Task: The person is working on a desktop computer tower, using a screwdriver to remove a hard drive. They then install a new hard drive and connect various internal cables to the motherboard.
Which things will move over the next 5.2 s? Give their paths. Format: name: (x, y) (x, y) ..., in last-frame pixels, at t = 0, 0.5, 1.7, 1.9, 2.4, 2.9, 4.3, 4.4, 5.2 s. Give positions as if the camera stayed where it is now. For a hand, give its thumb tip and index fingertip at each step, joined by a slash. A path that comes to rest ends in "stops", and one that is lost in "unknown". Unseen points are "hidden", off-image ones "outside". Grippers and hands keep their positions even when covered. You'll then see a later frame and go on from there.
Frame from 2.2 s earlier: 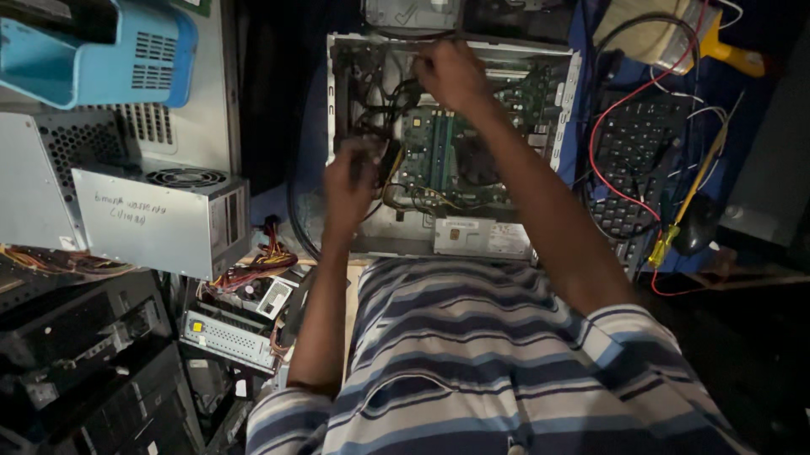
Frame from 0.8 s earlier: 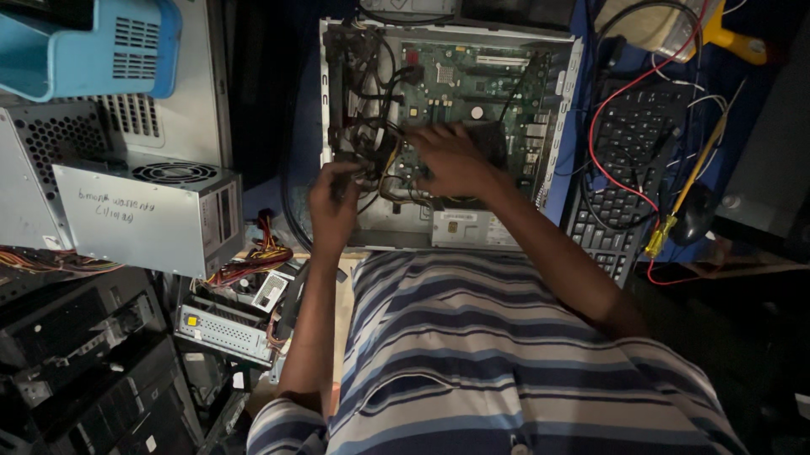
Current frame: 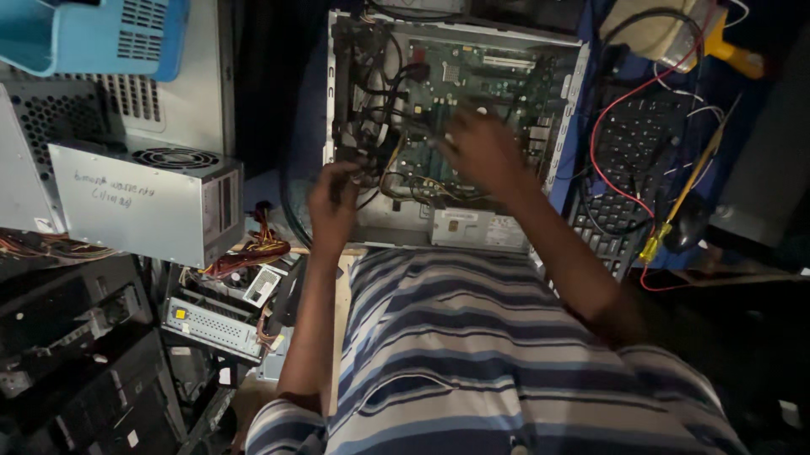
black cable with white tag: (415, 126) (435, 133) (431, 91) (430, 101) (437, 98) (441, 97) (495, 87) (496, 91) (524, 70)
left hand: (357, 179)/(356, 167) (355, 172)/(357, 158) (420, 114)/(414, 101) (422, 121)/(417, 107) (427, 130)/(432, 118) (427, 133)/(433, 119) (448, 82)/(456, 71) (447, 81)/(451, 66) (460, 58)/(460, 59)
right hand: (437, 145)/(450, 132) (462, 174)/(463, 165) (427, 111)/(418, 95) (427, 118)/(418, 101) (433, 119)/(420, 99) (434, 121)/(420, 98) (517, 185)/(531, 172) (512, 187)/(526, 175) (510, 181)/(523, 169)

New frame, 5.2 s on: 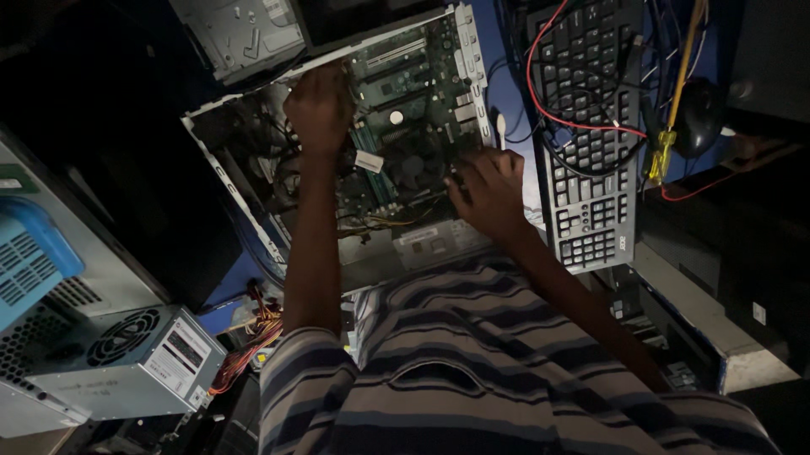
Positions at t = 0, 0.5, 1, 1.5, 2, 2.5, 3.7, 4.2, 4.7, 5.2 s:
black cable with white tag: (349, 152) (352, 153) (353, 154) (353, 152) (352, 153) (353, 152) (366, 156) (324, 133) stops
left hand: (337, 74)/(337, 75) (338, 75)/(339, 74) (339, 69)/(337, 72) (339, 68)/(338, 60) (343, 70)/(341, 58) (342, 73)/(344, 62) (360, 112)/(348, 76) (283, 159)/(263, 138) (289, 220)/(274, 210) (281, 229)/(274, 215)
right hand: (449, 183)/(457, 165) (448, 182)/(456, 166) (449, 181)/(456, 165) (449, 181)/(457, 162) (450, 180)/(457, 163) (441, 175)/(447, 154) (387, 99)/(384, 84) (442, 153)/(438, 124) (447, 181)/(451, 159) (450, 183)/(450, 161)

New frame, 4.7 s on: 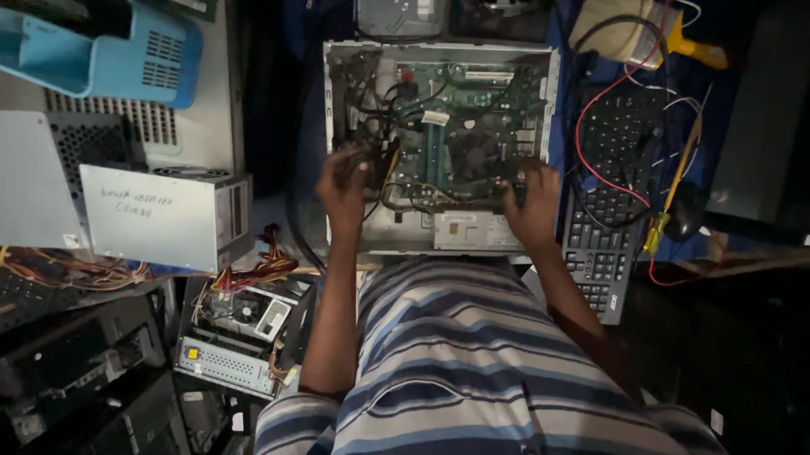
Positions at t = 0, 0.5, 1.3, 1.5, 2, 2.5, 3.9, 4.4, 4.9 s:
black cable with white tag: (415, 115) (415, 115) (415, 115) (416, 124) (419, 138) (414, 148) (431, 144) (431, 144) (403, 159)
left hand: (363, 166)/(355, 152) (356, 167)/(355, 154) (379, 136)/(371, 128) (402, 108)/(397, 95) (379, 120)/(379, 107) (413, 98)/(413, 84) (422, 88)/(412, 96) (423, 97)/(418, 91) (391, 105)/(379, 103)
right hand: (506, 183)/(520, 163) (509, 186)/(519, 164) (468, 164)/(480, 127) (448, 156)/(452, 124) (454, 177)/(455, 142) (451, 179)/(453, 145) (457, 170)/(457, 141) stops

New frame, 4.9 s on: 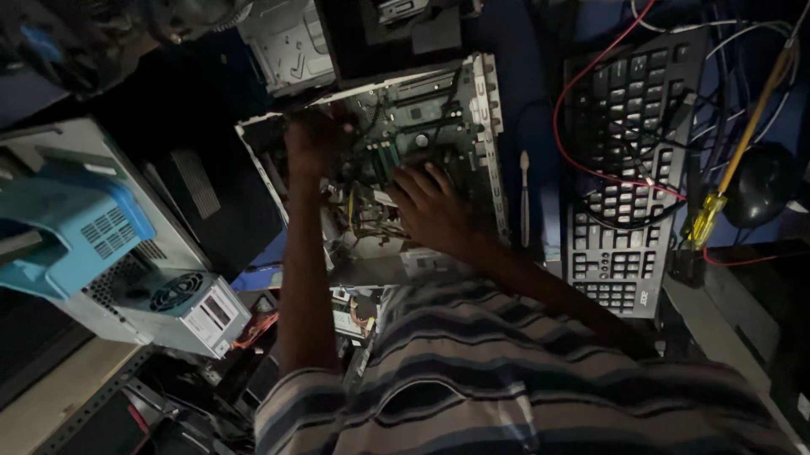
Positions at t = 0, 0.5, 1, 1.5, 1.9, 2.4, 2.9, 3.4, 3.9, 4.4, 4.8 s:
thin black cable with white connector: hidden hidden hidden (334, 270) (339, 265) (278, 297) (241, 418) outside (314, 442) (315, 445) (345, 376)
left hand: (344, 126)/(333, 127) (344, 123)/(345, 123) (364, 164)/(358, 157) (340, 265)/(329, 253) (329, 265)/(329, 255) (254, 290)/(273, 285) (246, 426)/(251, 417) (304, 438)/(280, 427) (305, 405)/(292, 404) (299, 427)/(279, 421) (341, 401)/(330, 401)
right hand: (402, 212)/(392, 189) (399, 209)/(390, 186) (397, 212)/(387, 188) (394, 221)/(386, 197) (395, 213)/(385, 188) (398, 211)/(391, 185) (365, 254)/(356, 237) outside outside outside/(315, 453) (362, 379)/(357, 378)

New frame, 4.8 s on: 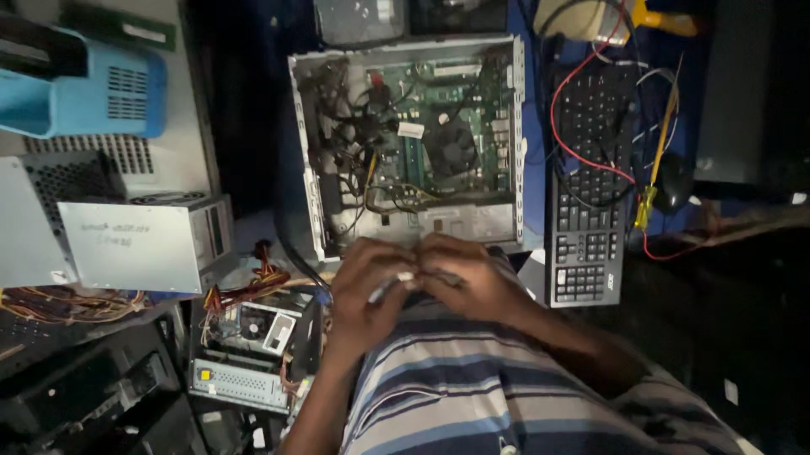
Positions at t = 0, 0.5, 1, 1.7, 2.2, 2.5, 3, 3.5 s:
thin black cable with white connector: (402, 270) (386, 214) (386, 179) (456, 133) stops
left hand: (414, 278)/(412, 263) (387, 234)/(400, 212) (384, 179)/(383, 171) (463, 130)/(475, 118) (470, 122)/(478, 111) (463, 129)/(471, 117) stops
right hand: (417, 282)/(416, 275) (516, 204)/(519, 196) (510, 197)/(518, 183) (501, 202)/(510, 188) (501, 198)/(510, 182) stops

